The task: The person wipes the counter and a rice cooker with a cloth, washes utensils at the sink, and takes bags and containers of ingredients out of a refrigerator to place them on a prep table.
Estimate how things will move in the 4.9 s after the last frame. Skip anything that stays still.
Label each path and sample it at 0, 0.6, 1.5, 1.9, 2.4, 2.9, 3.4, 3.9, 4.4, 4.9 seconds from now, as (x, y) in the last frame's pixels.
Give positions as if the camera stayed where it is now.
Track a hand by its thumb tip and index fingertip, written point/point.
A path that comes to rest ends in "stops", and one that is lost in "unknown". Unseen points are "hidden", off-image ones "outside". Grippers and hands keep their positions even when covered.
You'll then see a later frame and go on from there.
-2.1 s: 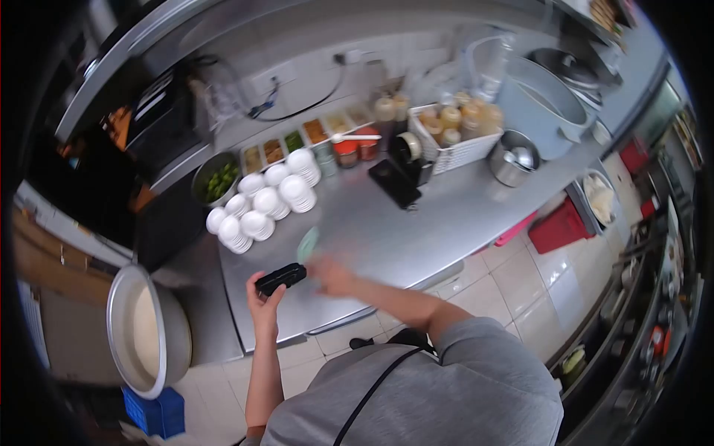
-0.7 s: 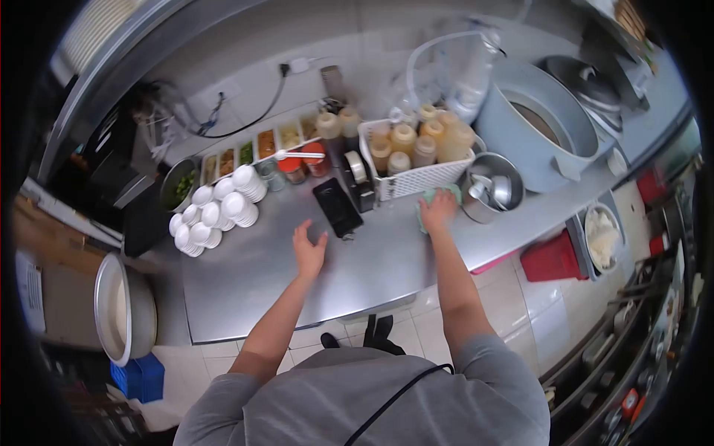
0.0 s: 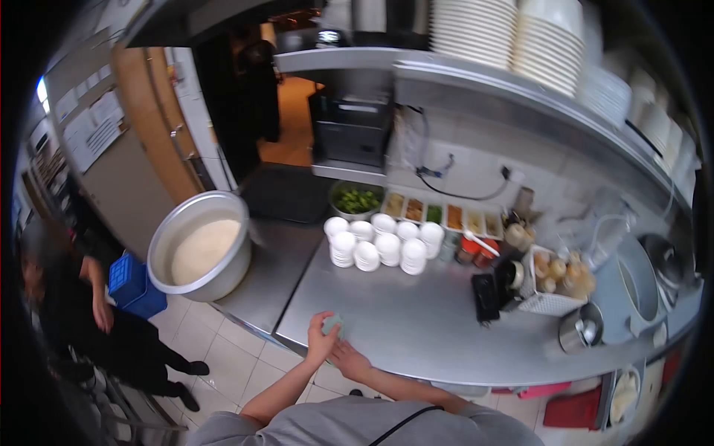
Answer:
green cloth: (332, 326) (423, 308) (554, 384) (553, 371) (607, 361) (643, 333) (652, 348) (646, 337) (658, 302) (656, 314)
left hand: (337, 325)/(330, 314) (379, 330)/(375, 317) (555, 371)/(556, 367) (554, 376)/(563, 365) (611, 367)/(617, 359) (643, 331)/(644, 330) (667, 351)/(670, 344) (655, 324)/(657, 314) (646, 326)/(645, 321) (647, 326)/(647, 321)
right hand: (338, 363)/(329, 347) (410, 327)/(421, 308) outside outside (573, 445)/outside (639, 397)/(637, 396) (654, 345)/(655, 340) (643, 347)/(645, 341) (660, 300)/(658, 296) (660, 303)/(661, 296)

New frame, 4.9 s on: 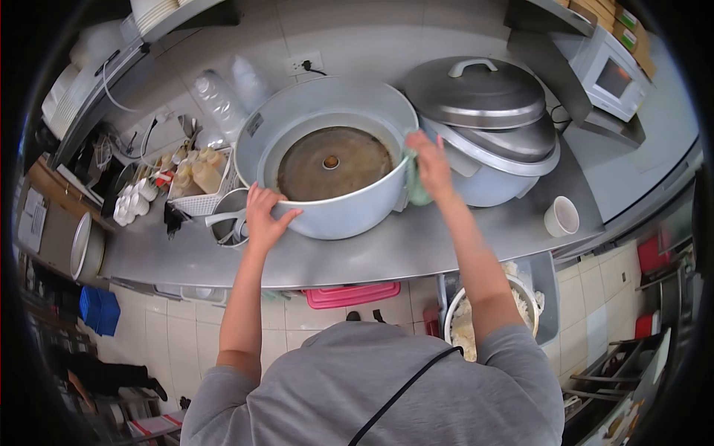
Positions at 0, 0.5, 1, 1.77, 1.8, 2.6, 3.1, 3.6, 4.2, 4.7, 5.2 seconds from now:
green cloth: (416, 181) (377, 272) (418, 159) (394, 236) (392, 234) (346, 236) (321, 203) (266, 135) (318, 198) (351, 267) (220, 244)
left hand: (300, 212)/(282, 204) (299, 212)/(284, 204) (290, 204)/(284, 207) (274, 206)/(277, 202) (274, 206)/(278, 202) (273, 201)/(280, 199) (256, 218)/(253, 213) (250, 216)/(249, 209) (247, 220)/(248, 211) (218, 295)/(224, 296) (192, 327)/(196, 327)
right hand: (421, 156)/(410, 142) (388, 258)/(388, 253) (396, 184)/(410, 169) (360, 223)/(366, 215) (360, 220)/(367, 213) (315, 236)/(327, 216) (293, 199)/(283, 192) (240, 119)/(238, 116) (282, 219)/(276, 217) (309, 284)/(305, 262) (188, 250)/(195, 229)

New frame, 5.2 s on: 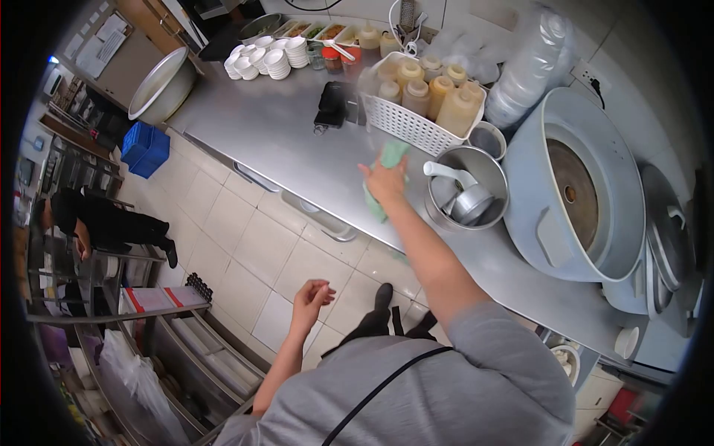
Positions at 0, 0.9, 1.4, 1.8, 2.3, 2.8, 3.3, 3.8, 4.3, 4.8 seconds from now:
green cloth: (386, 176) (565, 314) (468, 219) (367, 211) (485, 225) (493, 240) (493, 240) hidden hidden hidden
steel utensil pot: (465, 190) (467, 190) (347, 222) (310, 234) (381, 264) (501, 397) outside outside outside outside
white rice paddle: (448, 173) (448, 173) (330, 209) (287, 221) (364, 244) (507, 380) (537, 440) outside outside (596, 441)
small metal bowl: (473, 206) (475, 205) (362, 236) (323, 241) (396, 285) (492, 413) outside outside outside outside
metal spoon: hidden (448, 203) (325, 247) (289, 261) (354, 285) (481, 397) outside outside outside (592, 445)
left hand: (327, 288)/(329, 285) (444, 197)/(439, 184) (314, 239)/(316, 221) (276, 257)/(277, 238) (342, 275)/(348, 255) (485, 398)/(497, 385) outside/(527, 444) outside outside (595, 444)/(596, 442)
right hand: (359, 172)/(380, 149) (562, 314)/(576, 314) (459, 212)/(481, 197) (362, 237)/(357, 220) (503, 240)/(517, 227) outside outside outside outside outside

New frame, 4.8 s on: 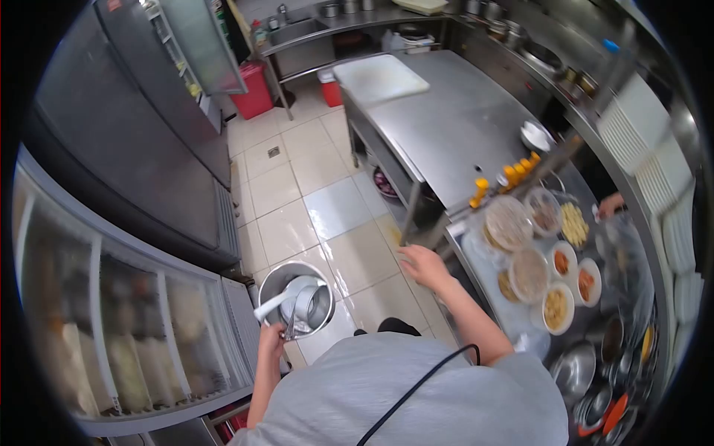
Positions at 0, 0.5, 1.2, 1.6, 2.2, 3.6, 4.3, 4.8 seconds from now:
steel utensil pot: (296, 300) (270, 175) (264, 81) (273, 50) (273, 26) (287, 19) stops
white rice paddle: (279, 300) (256, 177) (256, 81) (265, 50) (266, 26) (280, 20) stops
small metal bowl: (312, 307) (284, 179) (271, 83) (279, 51) (277, 27) (290, 19) stops
metal spoon: (291, 322) (266, 192) (259, 89) (267, 55) (269, 30) (284, 22) hidden hidden
left hand: (282, 325)/(279, 315) (259, 193)/(255, 191) (253, 88)/(253, 89) (263, 54)/(263, 55) (266, 30)/(267, 30) (281, 21)/(281, 23) stops
right hand: (405, 262)/(402, 250) (378, 130)/(379, 126) (380, 76)/(380, 77) (345, 23)/(346, 21) (299, 23)/(300, 21) (292, 12)/(294, 13) (287, 20)/(285, 19) (289, 18)/(288, 19)

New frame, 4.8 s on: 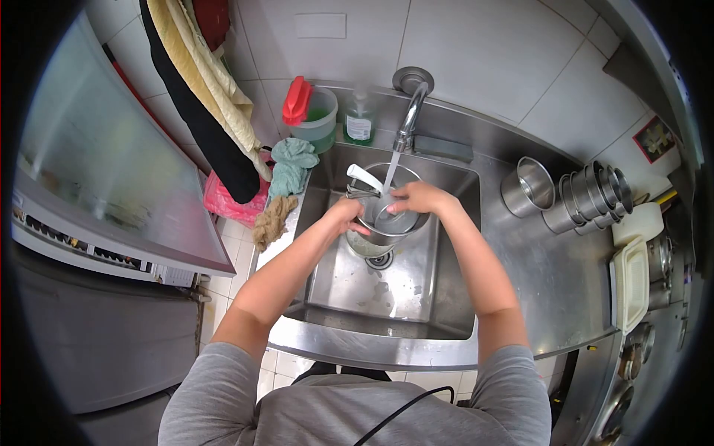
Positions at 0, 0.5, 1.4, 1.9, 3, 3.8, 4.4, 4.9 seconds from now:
steel utensil pot: (389, 204) (397, 205) (382, 206) (384, 209) (362, 209) (196, 398) outside outside
white rice paddle: (367, 178) (403, 184) (402, 194) (401, 198) (376, 195) (189, 378) outside outside
small metal bowl: (395, 217) (390, 223) (379, 221) (378, 219) (357, 221) (202, 406) outside outside
metal spoon: hidden hidden (366, 187) (376, 171) (350, 174) (166, 385) outside outside
glass refrigerator door: (112, 167) (112, 167) (112, 167) (112, 167) (112, 167) (112, 167) (79, 155) (110, 212)
left hand: (363, 214)/(368, 201) (369, 217)/(370, 199) (356, 219)/(356, 202) (359, 220)/(357, 202) (339, 225)/(341, 212) (204, 426)/(196, 413) outside outside
right hand: (395, 211)/(393, 193) (374, 205)/(372, 201) (372, 191)/(370, 183) (403, 185)/(407, 179) (396, 151)/(400, 142) (272, 248)/(270, 245) (120, 263)/(126, 245) (160, 307)/(153, 299)

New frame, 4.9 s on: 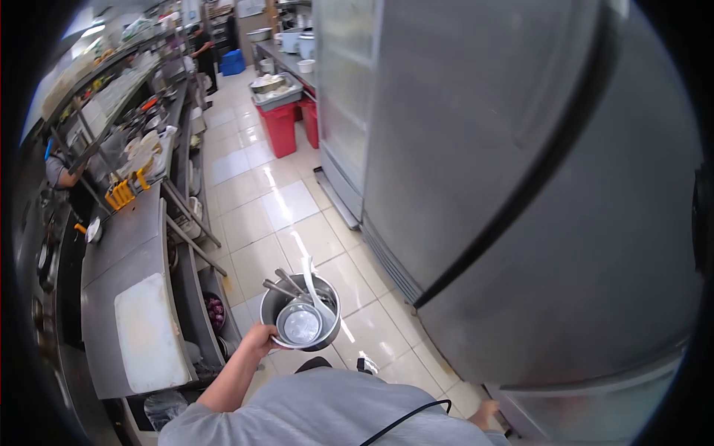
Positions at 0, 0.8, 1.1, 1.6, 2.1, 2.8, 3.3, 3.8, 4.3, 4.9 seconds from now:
steel utensil pot: (301, 312) (219, 189) (218, 164) (210, 135) (213, 104) (211, 88) (231, 62) (256, 46) (275, 45) (282, 43)
white rice paddle: (316, 295) (224, 169) (223, 147) (214, 122) (215, 94) (215, 81) (235, 56) (260, 41) (277, 41) (283, 39)
small metal bowl: (300, 324) (219, 195) (219, 169) (210, 137) (213, 106) (211, 88) (230, 64) (254, 48) (274, 47) hidden
metal spoon: (289, 281) (208, 174) (210, 152) (202, 128) (206, 99) (208, 83) (231, 57) (256, 41) hidden hidden
left hand: (277, 332)/(281, 321) (206, 202)/(207, 198) (208, 173)/(210, 171) (202, 140)/(202, 140) (206, 107)/(207, 108) (204, 89)/(205, 89) (224, 63)/(226, 64) (250, 47)/(252, 49) (272, 46)/(273, 47) (278, 40)/(279, 44)
right hand: (498, 399)/(508, 398) (390, 261)/(402, 255) (382, 225)/(389, 227) (280, 122)/(283, 119) (308, 128)/(311, 128) (292, 69)/(294, 70) (292, 69)/(293, 70) (285, 69)/(290, 67) (238, 94)/(238, 96) (217, 98)/(216, 100)

